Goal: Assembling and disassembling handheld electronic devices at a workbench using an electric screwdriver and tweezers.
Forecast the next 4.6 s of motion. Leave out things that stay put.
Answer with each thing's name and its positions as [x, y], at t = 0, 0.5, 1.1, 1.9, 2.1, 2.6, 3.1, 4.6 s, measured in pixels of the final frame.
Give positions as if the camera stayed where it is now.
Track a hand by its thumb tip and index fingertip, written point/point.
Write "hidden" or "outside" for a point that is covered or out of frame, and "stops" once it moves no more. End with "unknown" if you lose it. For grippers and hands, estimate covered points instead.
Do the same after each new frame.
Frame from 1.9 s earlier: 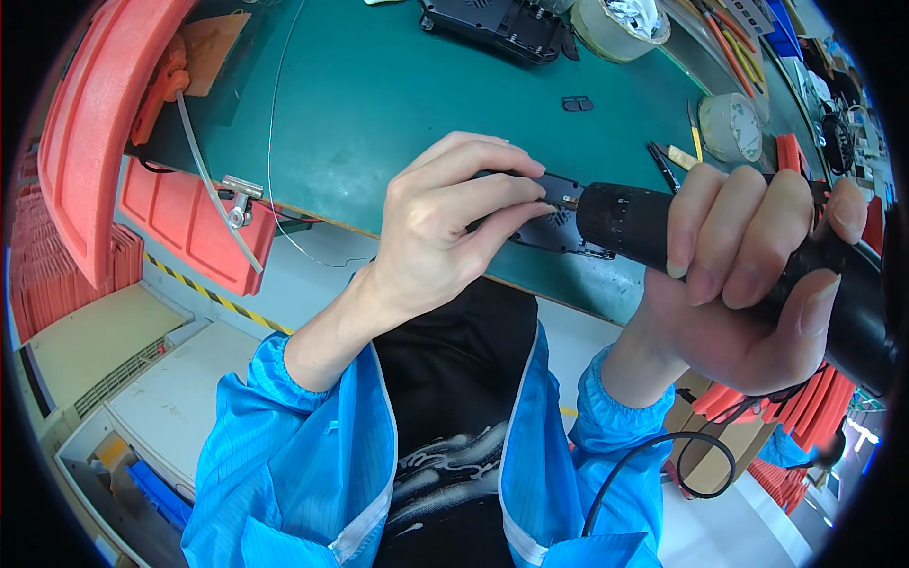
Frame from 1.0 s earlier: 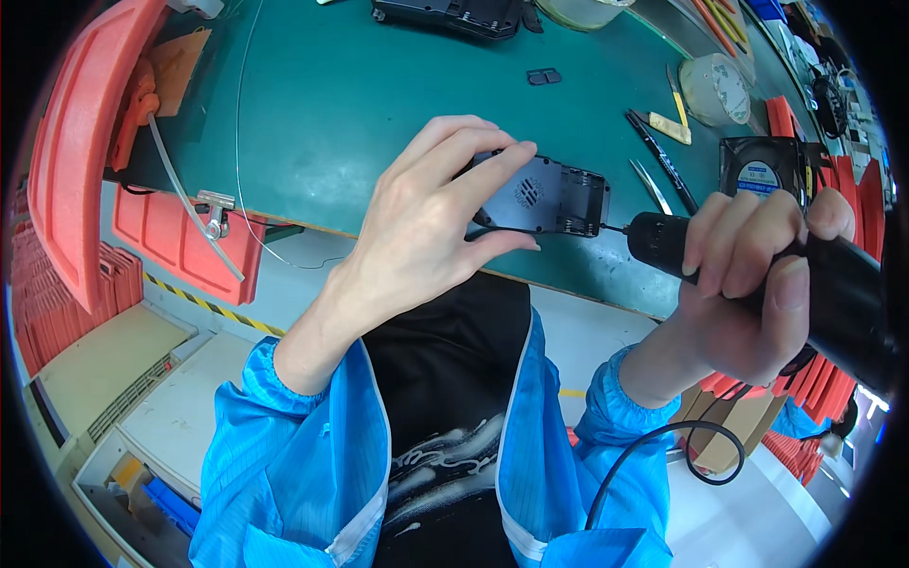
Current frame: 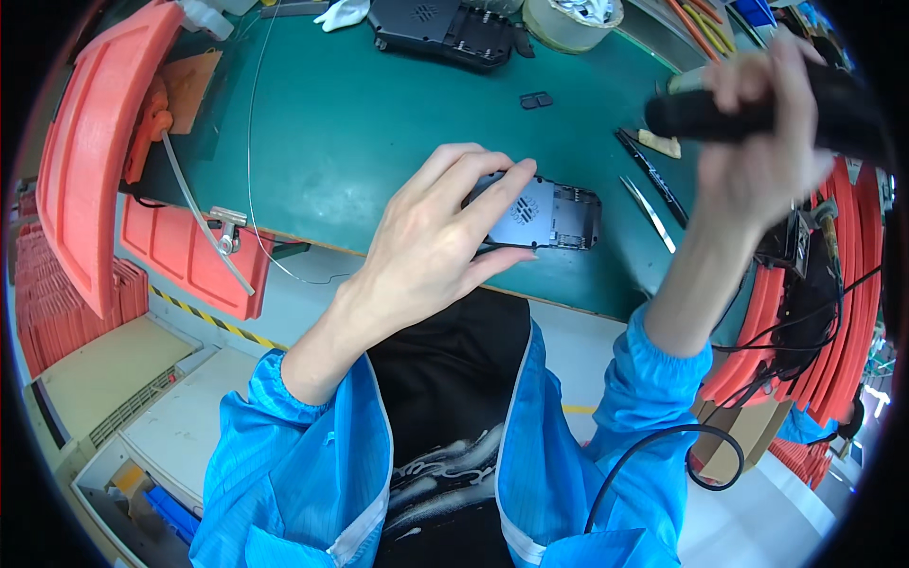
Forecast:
black electric screwdriver: [767, 116] [710, 24] stops
black handheld device: [533, 213] [539, 227] [540, 231] [498, 189] [475, 186] [809, 158] [774, 68] hidden
left hand: [514, 258]/[532, 173] [531, 252]/[513, 164] [490, 199]/[500, 181] [515, 203]/[529, 152] [498, 209]/[510, 149] [437, 188]/[498, 149] [465, 204]/[511, 206] unknown
right hand: [800, 89]/[775, 23] [580, 273]/[617, 205] [565, 287]/[608, 253] [507, 289]/[523, 291] [511, 297]/[540, 276] [829, 223]/[836, 228] [778, 72]/[783, 89] [615, 284]/[609, 290]

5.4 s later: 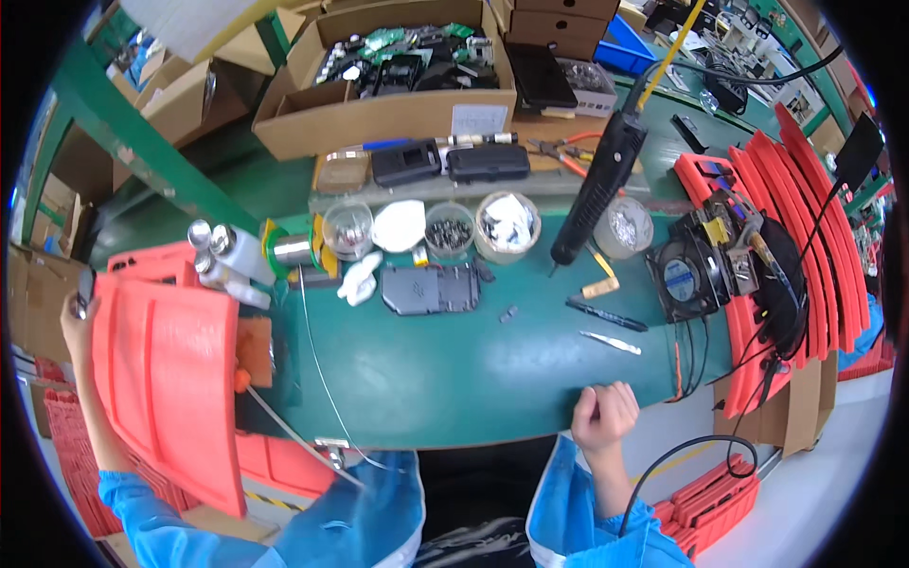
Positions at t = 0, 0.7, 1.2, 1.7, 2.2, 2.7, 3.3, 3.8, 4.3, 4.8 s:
black electric screwdriver: [601, 185] [601, 185] [601, 185] [696, 301] [678, 368] [655, 379] [664, 371] [646, 423] [664, 414] [658, 410]
black handheld device with green circuit board: [85, 288] [526, 438] [542, 386] [543, 382] [543, 383] [546, 382] [546, 383] [549, 385] [537, 385] [540, 388]
left hand: [90, 299]/[80, 289] [523, 475]/[516, 417] [539, 420]/[547, 364] [539, 415]/[545, 364] [537, 414]/[542, 365] [535, 412]/[540, 366] [537, 413]/[542, 366] [553, 402]/[550, 384] [434, 368]/[428, 352] [532, 416]/[529, 366]
right hand: [592, 388]/[591, 396] [532, 458]/[535, 421] [642, 229]/[659, 185] [704, 275]/[675, 226] [765, 389]/[662, 318] [709, 403]/[647, 318] [626, 337]/[643, 317] [701, 426]/[700, 377] [670, 418]/[692, 359] [640, 390]/[659, 370]

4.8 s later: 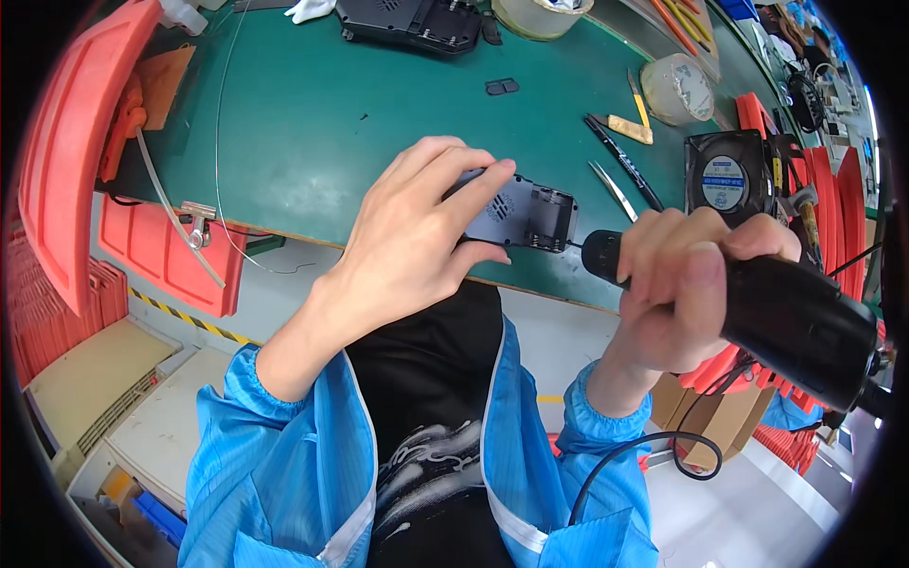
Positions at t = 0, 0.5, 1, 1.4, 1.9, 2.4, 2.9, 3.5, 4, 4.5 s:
black electric screwdriver: [739, 298] [739, 297] [736, 264] [725, 196] [712, 158] [707, 153] [719, 232] [694, 283] [691, 297] [699, 298]
left hand: [484, 253]/[509, 168] [489, 249]/[514, 170] [446, 190]/[442, 169] [400, 149]/[396, 128] [501, 244]/[509, 172] [504, 247]/[517, 174] [506, 212]/[505, 171] [480, 247]/[505, 168] [490, 252]/[518, 177] [491, 255]/[515, 183]
right hand: [711, 249]/[745, 232] [701, 228]/[753, 226] [793, 267]/[824, 165] [746, 157]/[761, 65] [665, 85]/[691, 28] [621, 72]/[674, 34] [743, 171]/[767, 69] [670, 273]/[736, 162] [602, 245]/[691, 211] [634, 224]/[693, 169]

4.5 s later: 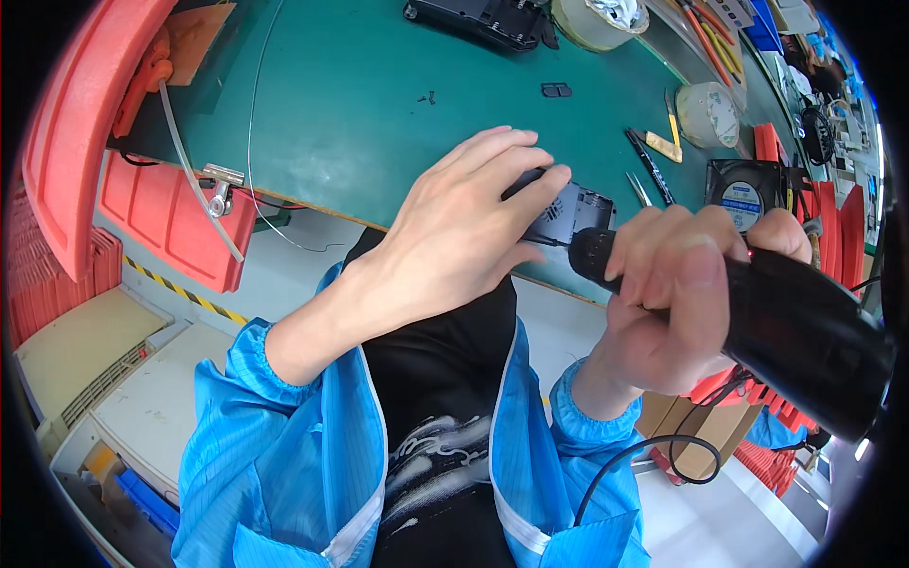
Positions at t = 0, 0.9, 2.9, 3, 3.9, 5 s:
black electric screwdriver: [739, 305] [705, 147] [720, 255] [718, 255] [705, 288] [748, 299]
black handheld device with green circuit board: [560, 210] [548, 203] [546, 196] [546, 196] [549, 205] [553, 205]
left hand: [526, 253]/[562, 187] [514, 258]/[533, 198] [435, 153]/[445, 98] [442, 161]/[456, 99] [516, 234]/[554, 180] [507, 225]/[519, 197]
right hand: [696, 239]/[744, 200] [697, 93]/[711, 21] [750, 264]/[787, 155] [746, 266]/[786, 153] [624, 199]/[685, 150] [756, 230]/[801, 172]

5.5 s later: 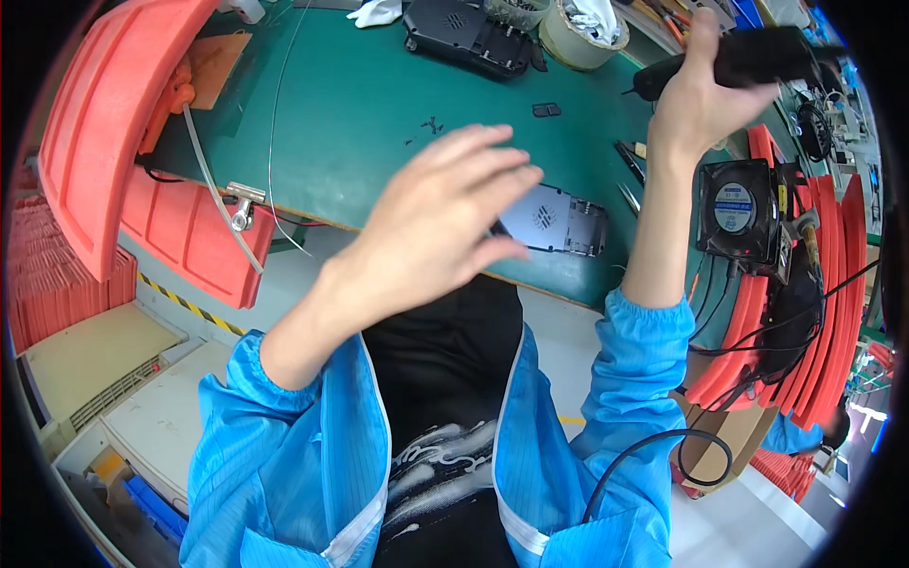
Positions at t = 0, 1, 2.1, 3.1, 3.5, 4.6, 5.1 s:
black electric screwdriver: [731, 64] [643, 79] [643, 79] [643, 79] [643, 79] [643, 79] [755, 107]
black handheld device with green circuit board: [550, 220] [544, 199] [499, 203] [519, 233] [533, 229] [537, 235] [546, 235]
left hand: [503, 224]/[521, 169] [564, 253]/[547, 158] [539, 272]/[529, 174] [488, 251]/[487, 185] [497, 254]/[498, 183] [503, 263]/[512, 187] [507, 262]/[514, 191]
right hand: [718, 16]/[746, 24] [564, 283]/[574, 256] [576, 281]/[583, 254] [592, 243]/[606, 225] [613, 206]/[618, 189] [723, 127]/[744, 106] [774, 60]/[759, 53]

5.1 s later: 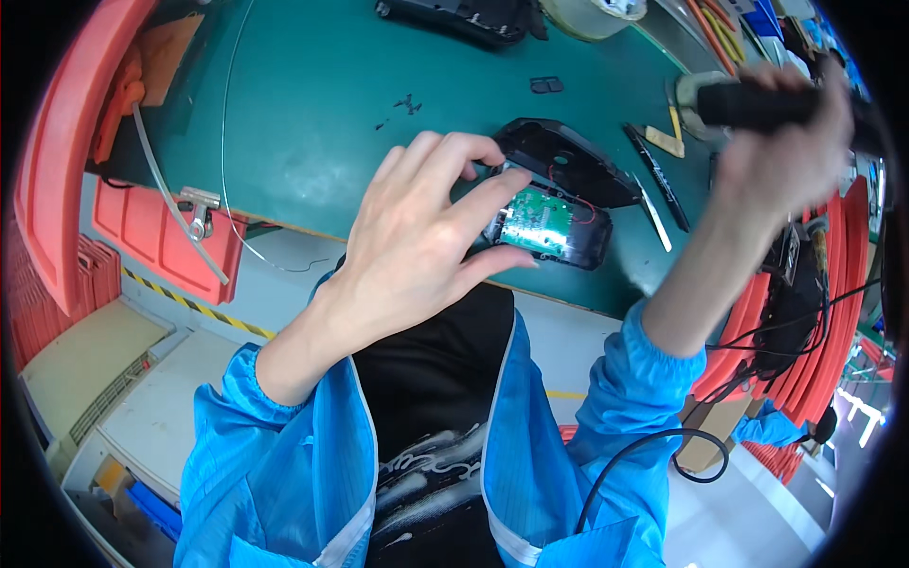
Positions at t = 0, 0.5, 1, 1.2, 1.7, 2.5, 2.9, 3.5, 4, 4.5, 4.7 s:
black electric screwdriver: [788, 111] [729, 245] [712, 204] [708, 202] [710, 210] [702, 219] [714, 213] [727, 221] [735, 260] [728, 248] [722, 248]
left hand: [505, 261]/[518, 181] [511, 261]/[521, 180] [513, 260]/[518, 181] [514, 259]/[518, 182] [517, 260]/[521, 186] [518, 259]/[523, 185] [520, 258]/[522, 186] [511, 256]/[520, 184] [417, 157]/[417, 129] [516, 268]/[529, 181] [519, 267]/[531, 180]
right hand: [822, 73]/[804, 59] [839, 268]/[844, 168] [750, 201]/[751, 110] [750, 198]/[750, 107] [735, 218]/[739, 103] [723, 243]/[711, 105] [708, 152]/[727, 57] [787, 200]/[806, 121] [781, 280]/[802, 194] [754, 245]/[780, 154] [754, 242]/[780, 147]

